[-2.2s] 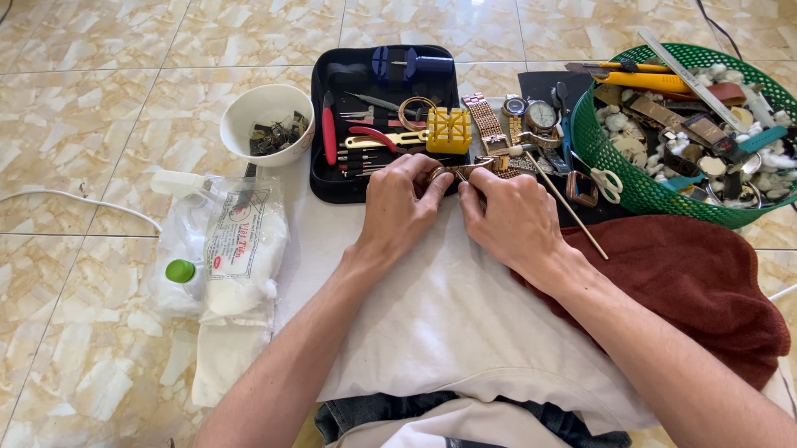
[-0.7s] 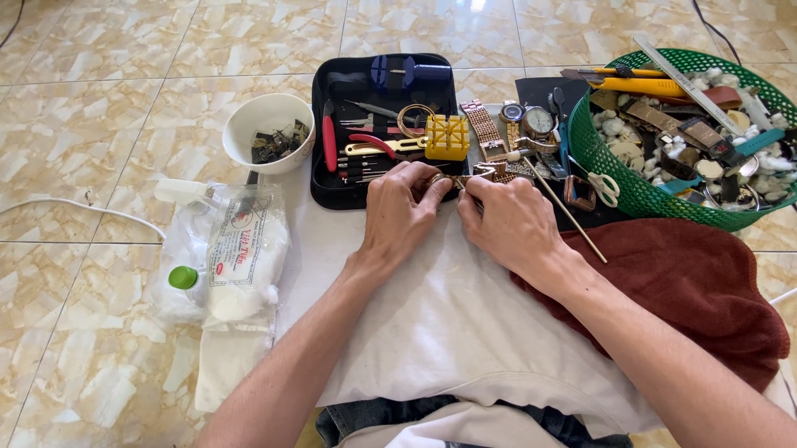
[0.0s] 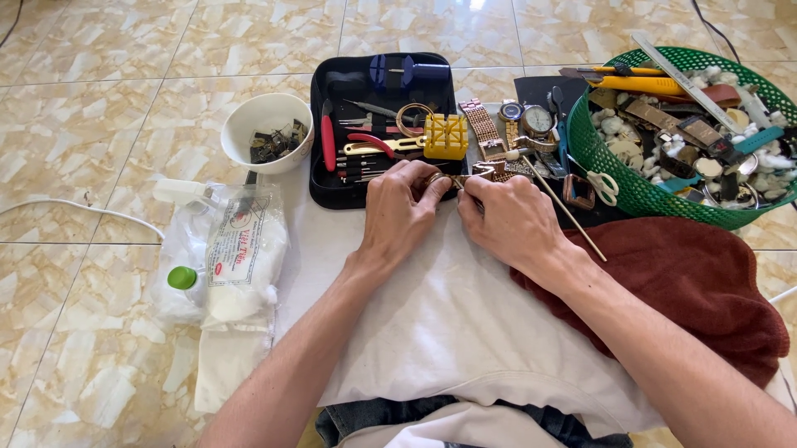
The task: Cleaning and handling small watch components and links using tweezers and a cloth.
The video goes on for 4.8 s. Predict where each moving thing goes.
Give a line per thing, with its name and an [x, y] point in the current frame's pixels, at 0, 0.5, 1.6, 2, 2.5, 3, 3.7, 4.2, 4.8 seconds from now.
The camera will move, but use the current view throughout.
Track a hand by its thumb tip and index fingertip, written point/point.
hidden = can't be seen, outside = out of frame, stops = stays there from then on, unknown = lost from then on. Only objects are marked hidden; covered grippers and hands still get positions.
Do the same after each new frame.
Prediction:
gold link bracelet: [464, 180] [464, 179] [467, 179] [462, 176] [478, 168] [479, 168] [467, 176] [464, 177] [467, 170]
curved metal tweezers: [463, 187] [464, 187] [473, 176] [475, 168] [475, 189] [475, 189] [470, 189] [469, 189] [477, 180]
right hand: [466, 195]/[464, 198] [467, 193]/[464, 195] [464, 189]/[453, 175] [475, 179]/[477, 170] [475, 192]/[472, 187] [474, 192]/[471, 184] [469, 195]/[467, 194] [471, 195]/[468, 193] [477, 190]/[479, 184]

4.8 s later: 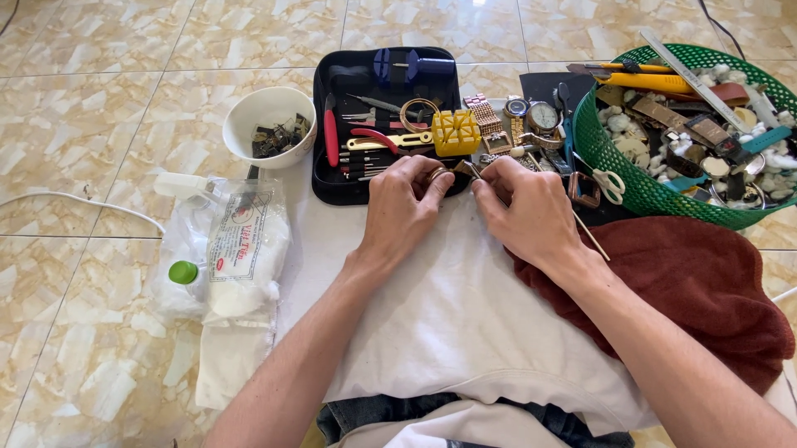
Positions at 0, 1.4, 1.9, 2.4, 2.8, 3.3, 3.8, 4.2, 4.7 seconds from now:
gold watch case: [435, 175] [420, 161] [423, 158] [423, 158] [423, 158] [423, 158] [423, 157] [422, 159] [437, 170]
gold link bracelet: [471, 168] [448, 204] [470, 206] [469, 187] [489, 166] [462, 221] [468, 224] [470, 226] [456, 232]
curved metal tweezers: [481, 178] [482, 191] [497, 187] [499, 181] [515, 163] [487, 193] [504, 164] [497, 156] [498, 155]
wide rose-gold watch band: hidden hidden hidden hidden hidden hidden [504, 174] [511, 179] [520, 187]
small dark gray bar: hidden hidden hidden [441, 210] [458, 211] [468, 195] [479, 178] stops
left hand: [452, 175]/[448, 171] [408, 143]/[409, 159] [469, 225]/[453, 188] [462, 212]/[456, 192] [471, 212]/[464, 209] [441, 214]/[435, 203] [428, 169]/[421, 151] [435, 168]/[425, 150] [431, 153]/[426, 159]
right hand: [481, 188]/[482, 182] [480, 203]/[473, 185] [472, 192]/[476, 186] [481, 186]/[487, 198] [497, 168]/[511, 181] [475, 199]/[491, 211] [503, 186]/[510, 158] [475, 242]/[458, 209] [496, 177]/[496, 169]

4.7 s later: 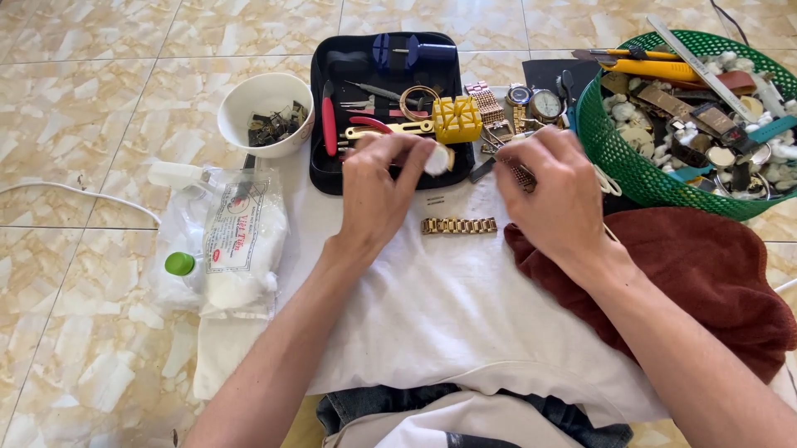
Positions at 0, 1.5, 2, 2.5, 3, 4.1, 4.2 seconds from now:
gold watch case: [438, 159] hidden [426, 196] stops
curved metal tweezers: [501, 144] [396, 191] [301, 272] [311, 268] [315, 269] [319, 258] [314, 263]
printed plastic bag of cotton wool: [243, 240] [243, 240] [263, 258] [270, 259] [278, 272] [279, 264] [279, 263]
left hand: [432, 143]/[427, 149] [339, 168]/[356, 153] [287, 190]/[287, 176] [289, 189]/[290, 179] [293, 190]/[295, 181] stops
right hand: [498, 167]/[498, 159] [400, 198]/[395, 186] [312, 276]/[314, 269] [319, 271]/[325, 266] [320, 273]/[323, 272] [322, 264]/[323, 258] [318, 270]/[319, 263]

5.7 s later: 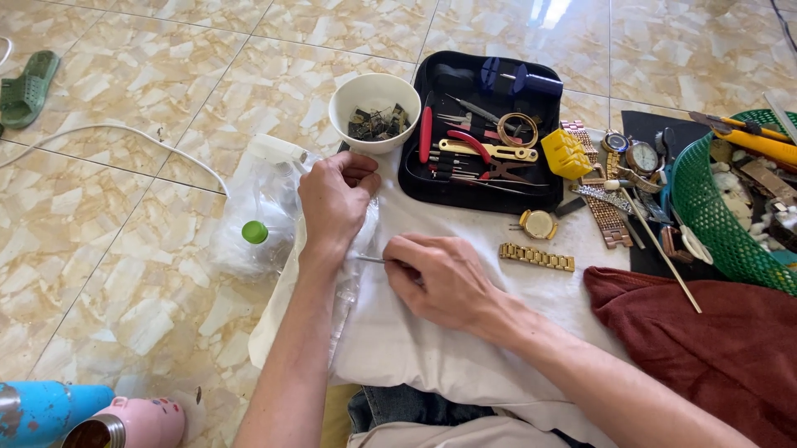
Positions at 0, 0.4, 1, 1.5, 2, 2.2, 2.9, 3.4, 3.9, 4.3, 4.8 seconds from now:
curved metal tweezers: [382, 260] [385, 262] [388, 267] [399, 246] [418, 197] [425, 182] [421, 188] [416, 186] [420, 176] [431, 161] [431, 160]
printed plastic bag of cotton wool: [355, 255] [355, 254] [354, 254] [359, 250] [368, 244] [356, 248] [376, 248] stops
small cotton tuft: hidden hidden hidden [369, 247] [397, 183] [405, 169] [393, 164] hidden hidden hidden hidden
left hand: [376, 185]/[377, 173] [377, 186]/[376, 174] [376, 184]/[376, 172] [375, 179]/[375, 172] [377, 174]/[376, 170] [375, 184]/[382, 166] [390, 156]/[399, 161] [388, 156]/[386, 175] [395, 152]/[406, 166] [412, 173]/[424, 166] [420, 179]/[413, 171]
right hand: [388, 262]/[389, 269] [390, 269]/[394, 264] [396, 270]/[397, 277] [409, 252]/[404, 258] [425, 209]/[417, 212] [433, 194]/[422, 199] [432, 203]/[421, 207] [422, 197]/[412, 194] [430, 191]/[418, 189] [437, 180]/[425, 177] [438, 178]/[427, 175]

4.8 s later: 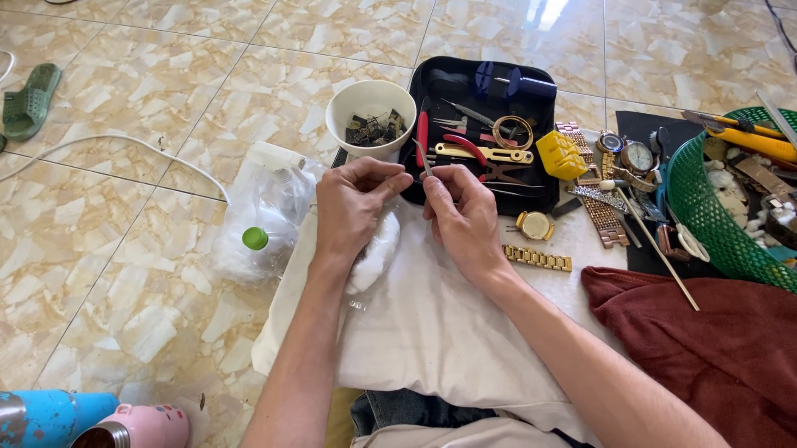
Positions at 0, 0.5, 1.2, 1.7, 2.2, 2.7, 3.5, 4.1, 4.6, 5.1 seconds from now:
curved metal tweezers: [425, 163] [415, 172] [410, 177] [405, 183] [404, 185] [405, 183] [405, 178] [405, 179] [397, 179] [398, 177]
left hand: [413, 182]/[407, 174] [385, 158]/[393, 169] [393, 167]/[385, 156] [385, 163]/[374, 151] [382, 172]/[372, 147] [381, 162]/[381, 150] [379, 162]/[373, 151] [381, 163]/[376, 151] [369, 161]/[363, 149] [354, 162]/[356, 150]
right hand: [432, 180]/[421, 177] [424, 188]/[413, 184] [418, 194]/[410, 184] [411, 196]/[406, 180] [409, 198]/[403, 180] [415, 200]/[406, 186] [417, 194]/[408, 180] [420, 186]/[403, 180] [409, 191]/[396, 192] [413, 190]/[399, 200]

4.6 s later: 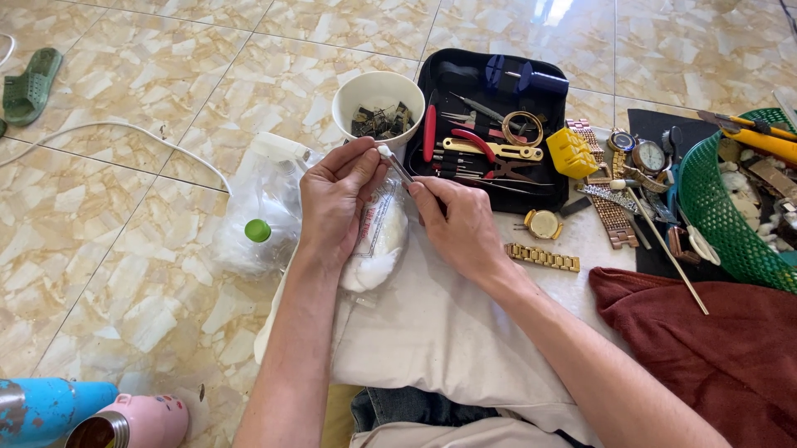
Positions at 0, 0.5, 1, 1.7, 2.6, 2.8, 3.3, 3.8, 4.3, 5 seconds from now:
curved metal tweezers: [403, 173] [405, 171] [371, 161] [332, 170] [335, 171] [336, 170] [333, 167] [414, 168] [594, 202] [576, 221]
printed plastic bag of cotton wool: [376, 239] [376, 239] [381, 253] [355, 241] stops
small cotton tuft: [384, 151] [385, 150] [345, 140] [304, 161] [310, 160] [310, 159] [308, 157] [390, 150] [562, 185] [544, 216]
left hand: [375, 154]/[370, 141] [360, 155]/[362, 142] [346, 182]/[341, 178] [317, 173]/[263, 123] [311, 175]/[275, 128] [316, 174]/[274, 126] [319, 176]/[267, 123] [339, 128]/[331, 98] [529, 220]/[532, 179] [549, 235]/[543, 197]
right hand: [416, 185]/[402, 186] [420, 184]/[405, 194] [382, 173]/[374, 171] [346, 178]/[340, 178] [347, 179]/[340, 175] [346, 178]/[340, 175] [350, 176]/[339, 173] [431, 181]/[419, 171] [614, 223]/[606, 201] [600, 230]/[579, 225]

